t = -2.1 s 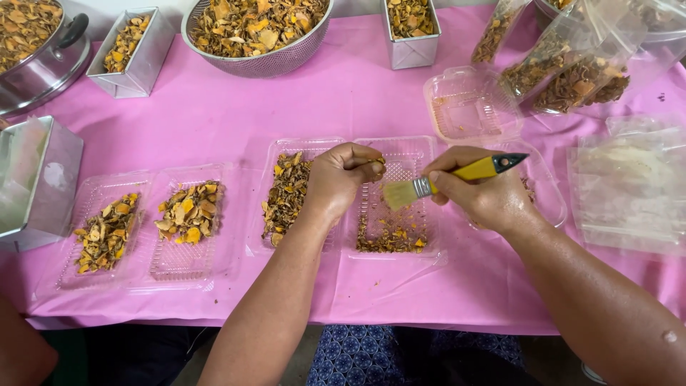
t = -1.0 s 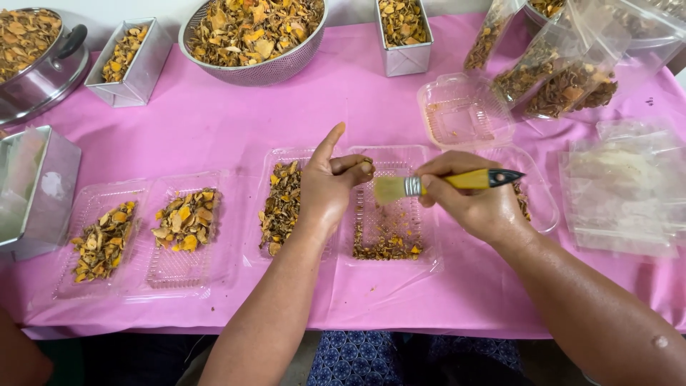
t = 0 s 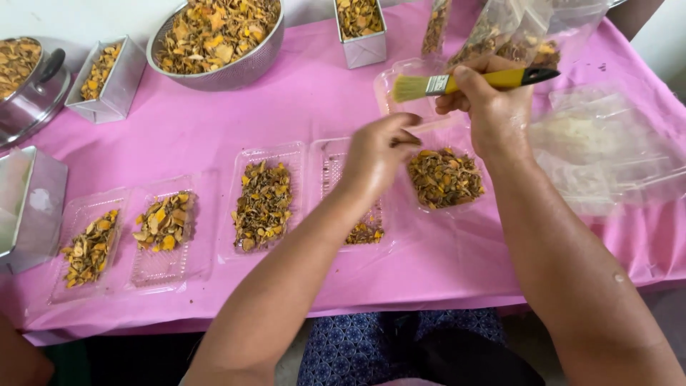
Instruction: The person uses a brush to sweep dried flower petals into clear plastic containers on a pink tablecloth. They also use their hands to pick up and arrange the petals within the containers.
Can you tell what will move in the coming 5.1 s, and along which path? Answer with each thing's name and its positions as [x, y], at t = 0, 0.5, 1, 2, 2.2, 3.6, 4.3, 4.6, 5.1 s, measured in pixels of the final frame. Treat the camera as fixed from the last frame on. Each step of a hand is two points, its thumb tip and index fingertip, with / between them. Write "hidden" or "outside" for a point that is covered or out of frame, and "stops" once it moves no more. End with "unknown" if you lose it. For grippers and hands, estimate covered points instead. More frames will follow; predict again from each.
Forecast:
yellow-handled paintbrush: [472, 81] [449, 90] [361, 178] [384, 167] [383, 166] [428, 114] [419, 127] [428, 120] [423, 120]
left hand: [414, 149]/[421, 120] [362, 183]/[415, 165] [351, 244]/[355, 237] [381, 241]/[390, 235] [368, 236]/[377, 230] [361, 177]/[364, 162] [359, 164]/[355, 148] [361, 164]/[356, 148] [360, 164]/[350, 134]
right hand: [455, 69]/[454, 78] [433, 87]/[428, 81] [367, 187]/[348, 188] [393, 178]/[377, 183] [398, 176]/[378, 183] [411, 105]/[401, 111] [401, 114]/[390, 119] [409, 112]/[400, 117] [403, 111]/[392, 115]

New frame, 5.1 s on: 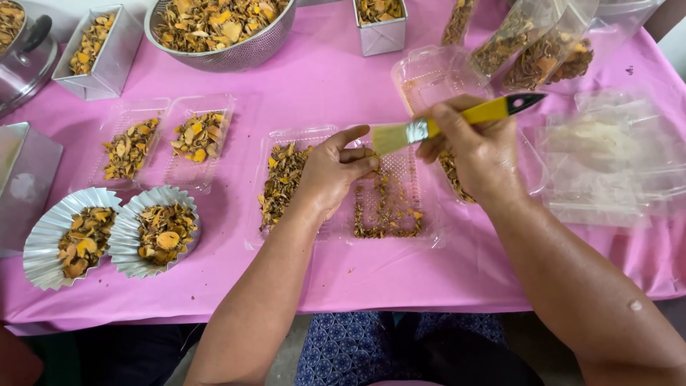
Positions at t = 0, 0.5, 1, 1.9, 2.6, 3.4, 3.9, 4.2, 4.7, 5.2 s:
yellow-handled paintbrush: [456, 120] [442, 139] [480, 108] [550, 72] [496, 106] [427, 154] [395, 168] stops
pinch of dried petals: [374, 164] [361, 148] [370, 161] hidden hidden hidden hidden hidden hidden hidden
left hand: [378, 163]/[367, 129] [361, 151]/[352, 125] [374, 164]/[361, 128] [471, 161]/[522, 141] [381, 185]/[391, 185] [402, 246]/[411, 245] [378, 243]/[395, 246] [389, 240]/[409, 234] [397, 246]/[413, 251] [360, 224]/[373, 239]
right hand: [435, 109]/[421, 113] [418, 131]/[412, 136] [459, 96]/[450, 101] [531, 55]/[512, 69] [473, 96]/[470, 101] [415, 158]/[400, 156] [413, 180]/[383, 177] [408, 180]/[383, 178] [410, 183]/[389, 180] [411, 183]/[384, 177]

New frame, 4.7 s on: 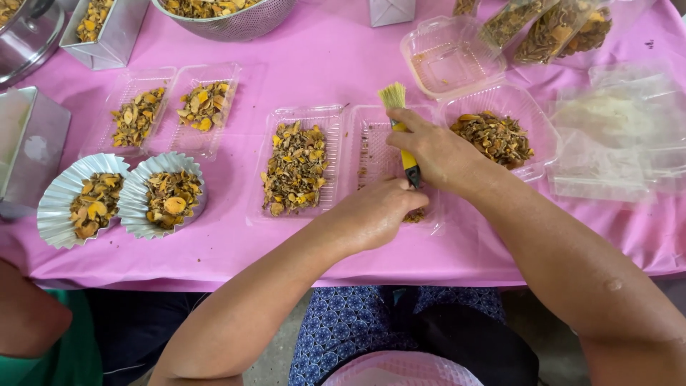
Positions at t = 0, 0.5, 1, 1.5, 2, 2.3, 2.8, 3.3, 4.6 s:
yellow-handled paintbrush: [402, 136] [401, 135] [400, 135] [400, 134] [400, 133] [402, 133] [386, 115] [388, 108] [462, 70]
left hand: [398, 210]/[414, 217] [363, 188]/[375, 204] [374, 220]/[376, 224] [388, 205]/[391, 217] [401, 214]/[414, 198] [403, 217]/[416, 208] [387, 208]/[400, 203] [381, 202]/[397, 202] [372, 118]/[370, 107]
right hand: [415, 151]/[393, 147] [415, 151]/[388, 144] [413, 150]/[392, 149] [413, 153]/[396, 148] [412, 152]/[393, 147] [415, 150]/[394, 144] [399, 131]/[384, 130] [398, 121]/[384, 121] [440, 61]/[430, 63]

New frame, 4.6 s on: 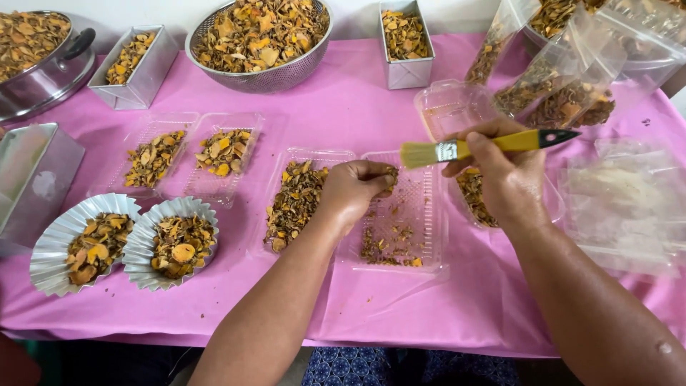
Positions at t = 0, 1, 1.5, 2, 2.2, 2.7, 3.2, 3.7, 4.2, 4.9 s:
yellow-handled paintbrush: [488, 145] [463, 160] [464, 161] [484, 153] [466, 161] [472, 162] [490, 151] [468, 161] [575, 105] [573, 111]
left hand: [391, 179]/[389, 168] [391, 189]/[396, 168] [388, 192]/[386, 146] [387, 173]/[369, 137] [388, 175]/[369, 142] [386, 172]/[372, 146] [393, 179]/[372, 144] [388, 184]/[374, 137] [480, 181]/[486, 152] [512, 169]/[512, 177]
right hand: [467, 135]/[456, 136] [447, 157]/[438, 161] [452, 156]/[445, 161] [464, 144]/[453, 146] [447, 157]/[437, 158] [459, 157]/[447, 158] [473, 144]/[462, 143] [450, 155]/[441, 155] [562, 92]/[565, 100] [556, 108]/[552, 113]

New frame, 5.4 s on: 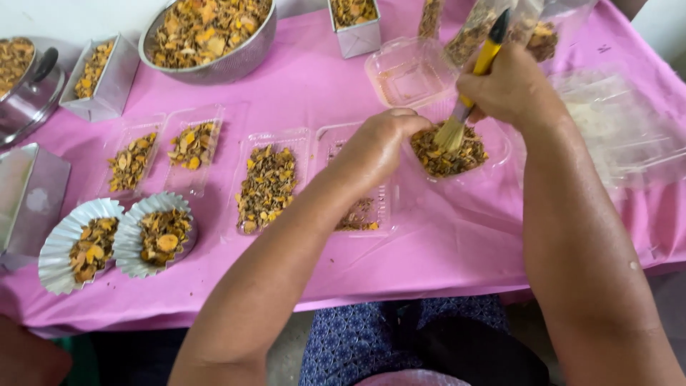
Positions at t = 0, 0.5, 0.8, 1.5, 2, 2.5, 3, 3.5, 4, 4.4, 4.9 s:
yellow-handled paintbrush: [475, 84] [437, 102] [477, 72] [377, 130] [378, 134] [377, 139] [373, 143] stops
left hand: [399, 146]/[435, 128] [322, 178]/[332, 182] [348, 175]/[350, 172] [364, 163]/[374, 157] [362, 167]/[372, 170] [337, 211]/[347, 219] [351, 243]/[357, 259] [336, 228]/[359, 223] [338, 240]/[351, 246] [329, 234]/[344, 238] [361, 242]/[380, 226]
right hand: [463, 87]/[463, 90] [420, 101]/[416, 107] [472, 74]/[457, 77] [364, 142]/[362, 138] [365, 145]/[365, 141] [368, 150]/[364, 144] [383, 152]/[360, 147] [362, 162]/[363, 155] [371, 159]/[357, 156] [379, 163]/[360, 154] [381, 164]/[361, 153]

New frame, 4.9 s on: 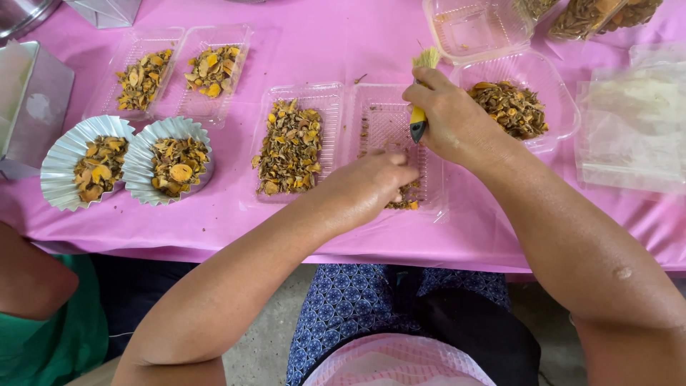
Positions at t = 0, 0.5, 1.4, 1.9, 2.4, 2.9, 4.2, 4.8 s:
yellow-handled paintbrush: [421, 96] [423, 92] [485, 68] [470, 71] [470, 74] [483, 67] [480, 53] [492, 51]
pinch of dried petals: hidden hidden [387, 115] [383, 112] [385, 104] [379, 110] [375, 105] [367, 89]
left hand: [393, 198]/[416, 185] [373, 198]/[381, 193] [388, 115]/[390, 99] [388, 103]/[383, 88] [383, 99]/[380, 85] [379, 105]/[378, 90] [380, 97]/[360, 58] [365, 85]/[356, 64]
right hand: [426, 117]/[407, 100] [425, 110]/[407, 97] [465, 46]/[455, 57] [448, 58]/[438, 71] [454, 61]/[446, 73] [464, 55]/[453, 68] [459, 38]/[448, 45] [472, 36]/[466, 46]

